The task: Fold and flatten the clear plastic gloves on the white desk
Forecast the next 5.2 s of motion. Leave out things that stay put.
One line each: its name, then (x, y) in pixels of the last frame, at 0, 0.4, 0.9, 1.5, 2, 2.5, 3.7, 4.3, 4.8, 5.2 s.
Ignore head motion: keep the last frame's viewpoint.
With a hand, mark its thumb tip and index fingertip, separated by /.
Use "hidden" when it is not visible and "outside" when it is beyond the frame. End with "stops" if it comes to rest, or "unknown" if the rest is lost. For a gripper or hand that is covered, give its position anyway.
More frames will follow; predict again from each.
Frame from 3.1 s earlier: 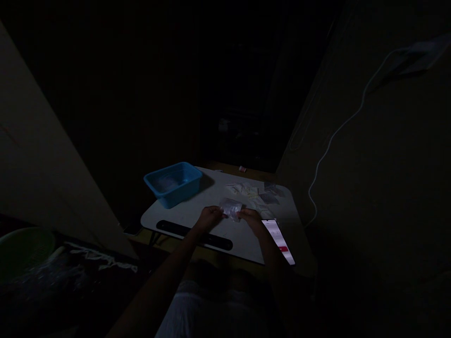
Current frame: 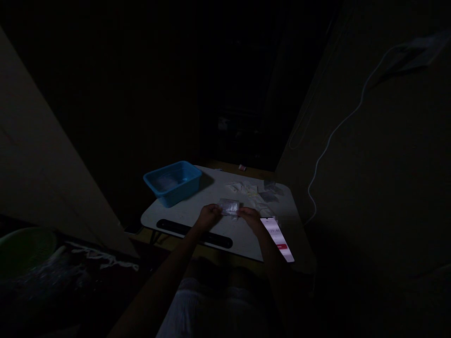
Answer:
folded clear plastic glove: (230, 207) (231, 209) (231, 211) (229, 214) (228, 217) (230, 215) (227, 217) (229, 217) stops
left hand: (222, 208)/(221, 213) (223, 209)/(220, 214) (223, 206)/(224, 208) (224, 209)/(222, 214) (223, 207)/(224, 212) (226, 214)/(229, 205) (226, 221)/(228, 209) (227, 220)/(228, 208) (228, 220)/(229, 206) (229, 222)/(226, 204)

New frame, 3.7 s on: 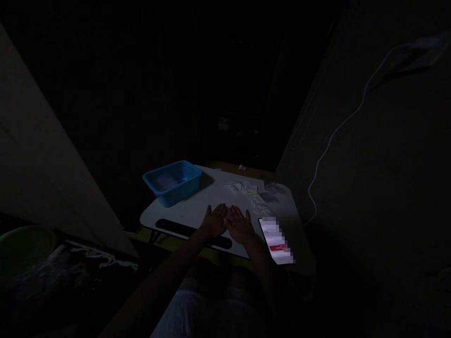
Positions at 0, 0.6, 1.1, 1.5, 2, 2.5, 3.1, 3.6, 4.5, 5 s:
folded clear plastic glove: (227, 217) (228, 217) (231, 215) (231, 216) (232, 216) (223, 194) (170, 173) (167, 183) stops
left hand: (225, 221)/(228, 209) (227, 220)/(228, 208) (228, 221)/(229, 206) (229, 222)/(226, 204) (229, 214)/(224, 204) (214, 190)/(212, 192) (148, 167)/(150, 164) (158, 178)/(158, 182) (220, 184)/(222, 176) (229, 193)/(230, 186)

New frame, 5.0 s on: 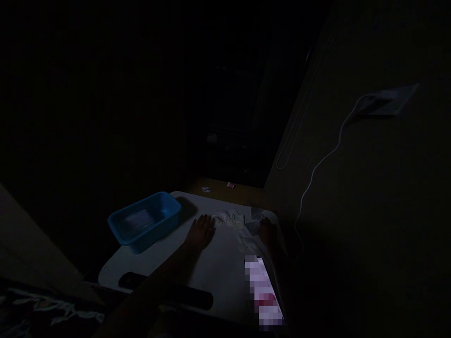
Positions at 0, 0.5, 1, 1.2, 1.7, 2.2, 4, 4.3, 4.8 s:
clear plastic glove: (256, 223) (231, 224) (224, 240) (222, 244) (213, 234) (219, 254) (210, 245) (212, 251) (208, 252)
left hand: (212, 230)/(214, 220) (217, 235)/(216, 222) (217, 231)/(214, 236) (212, 228)/(210, 233) (197, 225)/(196, 231) (216, 233)/(216, 231) unknown
right hand: (262, 228)/(259, 221) (229, 245)/(219, 237) (233, 228)/(231, 221) (233, 223)/(232, 218) (229, 231)/(231, 231) (220, 239)/(223, 241) (221, 284)/(212, 283) (227, 280)/(223, 279) (207, 284)/(208, 261)

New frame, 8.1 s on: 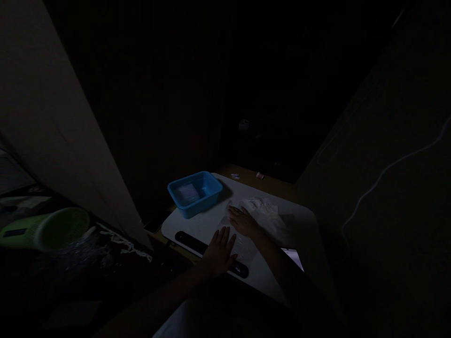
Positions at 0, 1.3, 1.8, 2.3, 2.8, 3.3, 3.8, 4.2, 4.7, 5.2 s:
clear plastic glove: (240, 233) (239, 233) (247, 230) stops
right hand: (230, 219)/(227, 210) (226, 211)/(225, 203) (270, 225)/(266, 222) (267, 234)/(269, 234) (264, 227)/(263, 229) (264, 229)/(260, 224) (268, 235)/(264, 229) (267, 232)/(261, 228) (253, 234)/(249, 230) (261, 244)/(260, 233)

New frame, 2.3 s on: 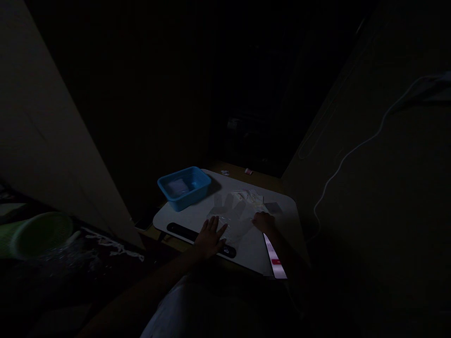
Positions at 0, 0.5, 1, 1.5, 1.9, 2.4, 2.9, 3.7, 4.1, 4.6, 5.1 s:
right hand: (253, 220)/(255, 220) (250, 214)/(250, 216) (250, 216)/(247, 212) (254, 221)/(251, 216) (252, 218)/(247, 216) (240, 221)/(236, 218) (247, 228)/(246, 220) (249, 234)/(246, 233) (249, 237)/(247, 239) (236, 231)/(237, 219) (236, 232)/(238, 220)

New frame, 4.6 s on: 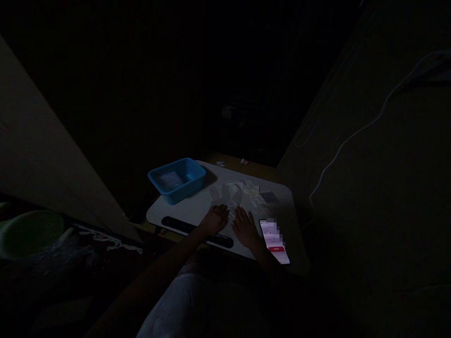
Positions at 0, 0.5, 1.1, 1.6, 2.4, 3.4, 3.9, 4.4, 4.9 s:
left hand: (227, 219)/(231, 212) (225, 216)/(227, 211) (227, 216)/(231, 206) (228, 220)/(231, 209) (229, 221)/(230, 209) (228, 219)/(231, 209) (227, 219)/(231, 209) (229, 222)/(230, 209) (231, 228)/(230, 209)

